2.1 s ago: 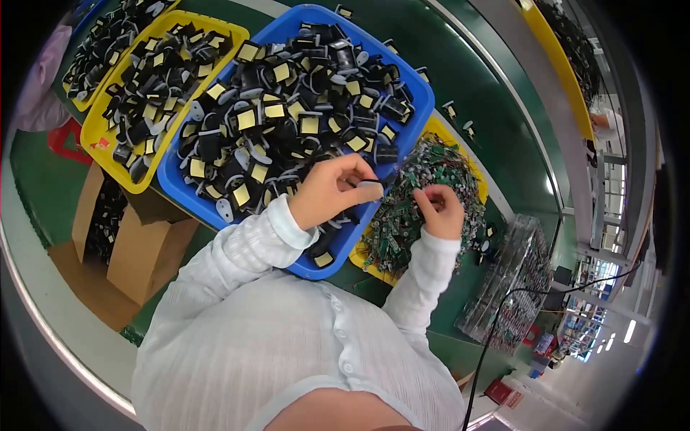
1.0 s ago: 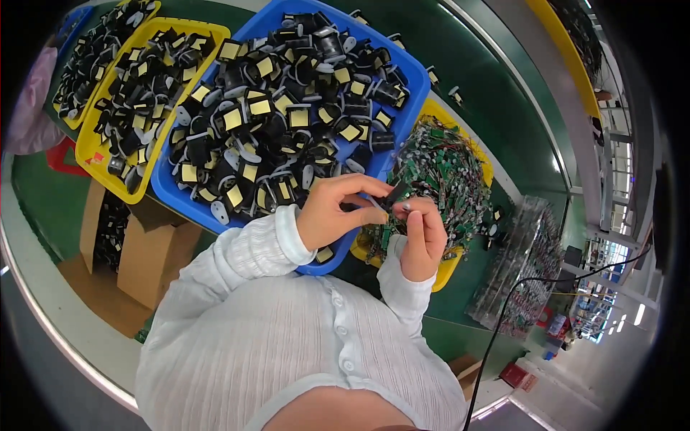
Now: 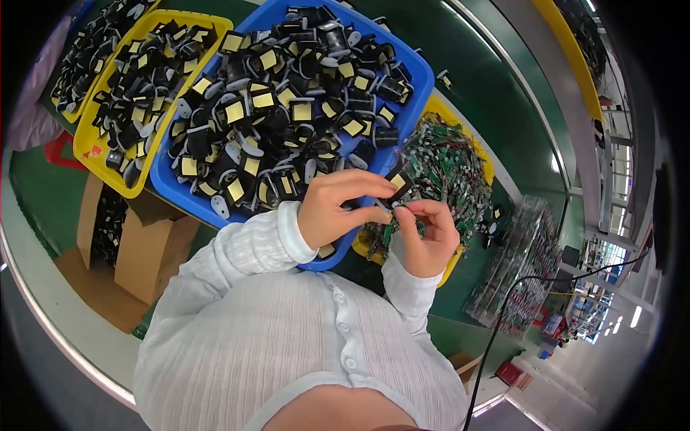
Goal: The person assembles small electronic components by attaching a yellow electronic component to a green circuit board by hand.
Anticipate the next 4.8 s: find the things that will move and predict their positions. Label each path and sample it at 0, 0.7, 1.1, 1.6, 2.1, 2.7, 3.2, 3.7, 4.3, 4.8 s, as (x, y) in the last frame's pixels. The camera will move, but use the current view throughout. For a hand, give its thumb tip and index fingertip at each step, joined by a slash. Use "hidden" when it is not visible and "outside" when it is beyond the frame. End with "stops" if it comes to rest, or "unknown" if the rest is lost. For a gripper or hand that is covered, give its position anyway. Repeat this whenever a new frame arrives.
black housing with grey cap and yellow pad: (397, 186) (395, 183) (386, 190) (395, 190) (392, 189) (385, 209) (386, 211) (385, 219) (382, 227) (385, 208)
small green circuit board with wires: (400, 210) (396, 209) (381, 206) (394, 206) (389, 203) (397, 211) (398, 216) (396, 221) (390, 231) (389, 216)
left hand: (383, 215)/(388, 193) (384, 209)/(388, 192) (373, 189)/(381, 188) (378, 192)/(386, 189) (381, 203)/(385, 187) (382, 197)/(393, 193) (386, 207)/(394, 193) (385, 220)/(392, 201) (381, 229)/(390, 208) (391, 230)/(410, 186)
right hand: (398, 209)/(410, 204) (394, 210)/(405, 209) (372, 212)/(388, 201) (383, 208)/(397, 198) (386, 211)/(398, 197) (399, 224)/(404, 210) (403, 220)/(410, 212) (397, 232)/(409, 225) (391, 238)/(395, 236) (386, 229)/(396, 228)

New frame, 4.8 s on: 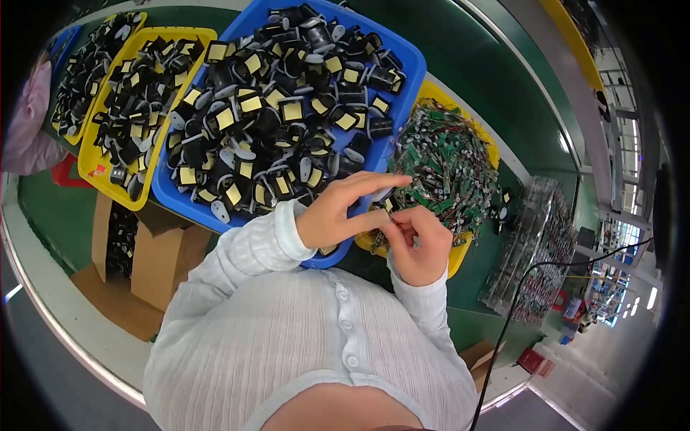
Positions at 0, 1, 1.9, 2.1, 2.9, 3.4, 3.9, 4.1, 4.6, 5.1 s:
black housing with grey cap and yellow pad: (382, 200) (465, 72) (437, 52) stops
black housing with grey cap and yellow pad: hidden hidden (336, 81) (380, 130) (376, 156) (394, 172) (418, 193) (416, 193) (414, 191) (404, 184)
small green circuit board with wires: hidden hidden hidden hidden hidden (450, 169) (426, 211) (424, 214) (416, 213) (395, 200)
left hand: (390, 223)/(407, 176) (367, 181)/(371, 151) (333, 101)/(323, 83) (377, 147)/(371, 128) (385, 172)/(380, 150) (393, 196)/(389, 173) (399, 215)/(408, 194) (397, 213)/(405, 191) (392, 212)/(403, 197) (388, 189)/(393, 180)
right hand: (387, 222)/(397, 220) (469, 93)/(473, 89) (514, 166)/(522, 137) (471, 196)/(478, 182) (444, 177)/(450, 171) (441, 179)/(447, 172) (412, 205)/(416, 205) (409, 204)/(419, 207) (404, 209)/(414, 210) (403, 200)/(397, 202)

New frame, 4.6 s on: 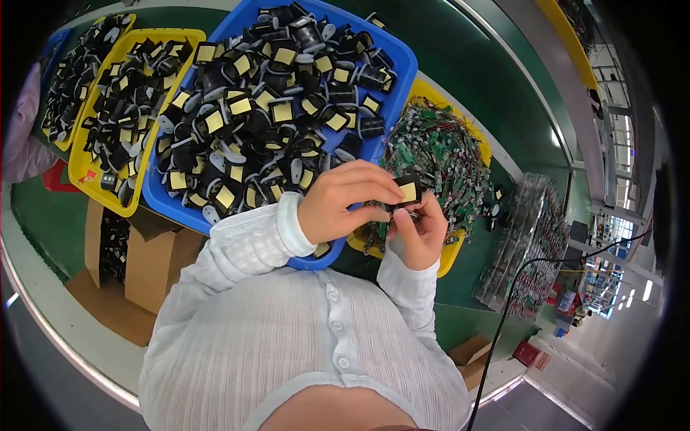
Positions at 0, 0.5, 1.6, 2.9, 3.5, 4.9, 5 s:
black housing with grey cap and yellow pad: (405, 191) (402, 188) (392, 202) (390, 207) (394, 213) (455, 68) (444, 76)
small green circuit board with wires: (408, 213) (386, 201) (399, 201) (391, 204) (388, 206) hidden hidden
left hand: (383, 213)/(394, 198) (379, 190)/(384, 181) (379, 195)/(389, 171) (381, 204)/(395, 174) (375, 208)/(405, 171) (311, 125)/(290, 112) (309, 125)/(294, 109)
right hand: (396, 209)/(406, 210) (395, 200)/(388, 202) (405, 214)/(405, 197) (387, 211)/(391, 212) (386, 215)/(395, 214) (455, 80)/(459, 79) (450, 86)/(454, 82)

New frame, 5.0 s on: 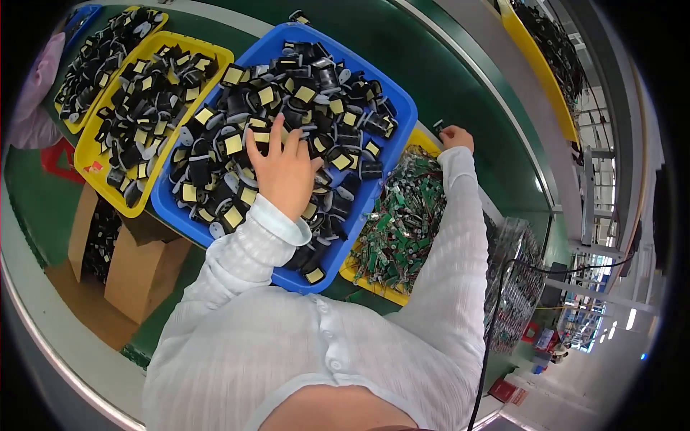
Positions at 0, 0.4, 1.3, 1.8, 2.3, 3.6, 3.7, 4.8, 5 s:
black housing with grey cap and yellow pad: hidden (370, 174) (392, 220) (388, 213) (386, 211) (378, 208) (374, 212) (383, 218) (376, 218)
small green circuit board with wires: hidden hidden (403, 231) (390, 233) (396, 241) (369, 222) (370, 224) (379, 229) (380, 237)
left hand: (317, 161)/(306, 144) (341, 180)/(357, 161) (376, 232)/(384, 213) (375, 236)/(380, 214) (372, 235)/(378, 215) (362, 207)/(368, 203) (361, 208)/(371, 205) (374, 231)/(377, 216) (370, 230)/(377, 212)
right hand: (443, 134)/(447, 131) (434, 150)/(429, 141) (398, 234)/(401, 220) (389, 230)/(392, 226) (382, 227)/(394, 231) (365, 225)/(369, 222) (370, 226)/(372, 225) (383, 230)/(386, 227) (387, 242)/(389, 230)

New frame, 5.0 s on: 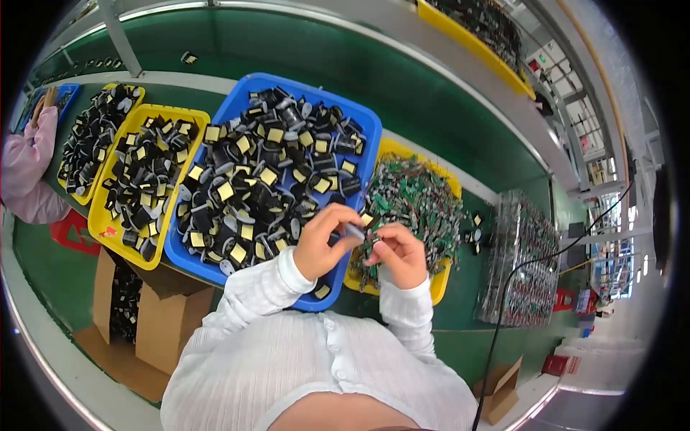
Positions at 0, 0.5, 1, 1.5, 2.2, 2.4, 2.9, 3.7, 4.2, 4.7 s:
black housing with grey cap and yellow pad: (360, 226) (363, 231) (355, 232) (355, 223) (361, 234) (360, 231) (355, 229) (397, 122) (388, 116) (388, 116)
left hand: (358, 239)/(358, 220) (354, 232)/(363, 218) (349, 232)/(357, 219) (357, 235)/(367, 208) (356, 248)/(372, 214) (359, 242)/(372, 209) (354, 234)/(362, 209) (317, 215)/(321, 206) (319, 199)/(313, 191) (324, 200)/(327, 193)
right hand: (377, 245)/(376, 235) (380, 233)/(383, 231) (371, 239)/(376, 235) (362, 243)/(367, 242) (367, 246)/(371, 247) (363, 245)/(368, 245) (363, 238)/(364, 228) (400, 132)/(402, 125) (430, 181)/(434, 165) (386, 220)/(392, 216)

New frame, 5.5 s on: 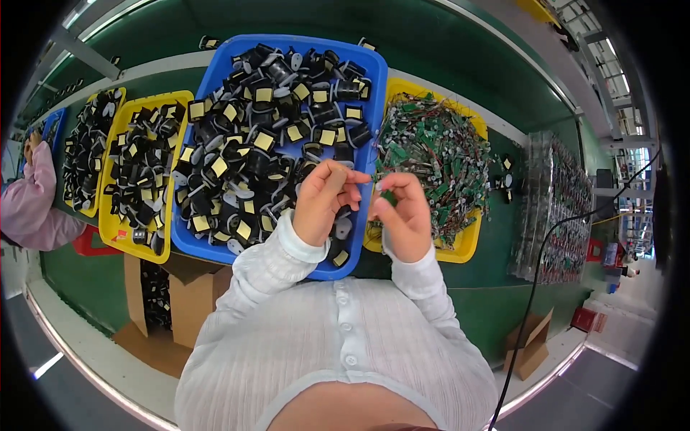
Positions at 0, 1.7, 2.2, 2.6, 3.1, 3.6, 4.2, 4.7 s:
black housing with grey cap and yellow pad: hidden (396, 195) (400, 196) (403, 202) (391, 199) (394, 206) (404, 205) (373, 193)
small green circuit board with wires: (386, 195) (411, 215) (410, 224) (407, 227) (387, 218) (384, 221) (393, 217) (394, 206)
left hand: (339, 165)/(349, 177) (388, 222)/(389, 198) (382, 227)/(391, 205) (385, 230)/(397, 212) (378, 212)/(382, 199) (374, 211)/(380, 203) (386, 209)/(397, 202) (373, 204)/(381, 183)
right hand: (378, 201)/(382, 183) (403, 214)/(413, 209) (398, 223)/(410, 220) (399, 226)/(412, 224) (386, 221)/(390, 216) (377, 226)/(387, 223) (391, 222)/(400, 220) (405, 210)/(402, 200)

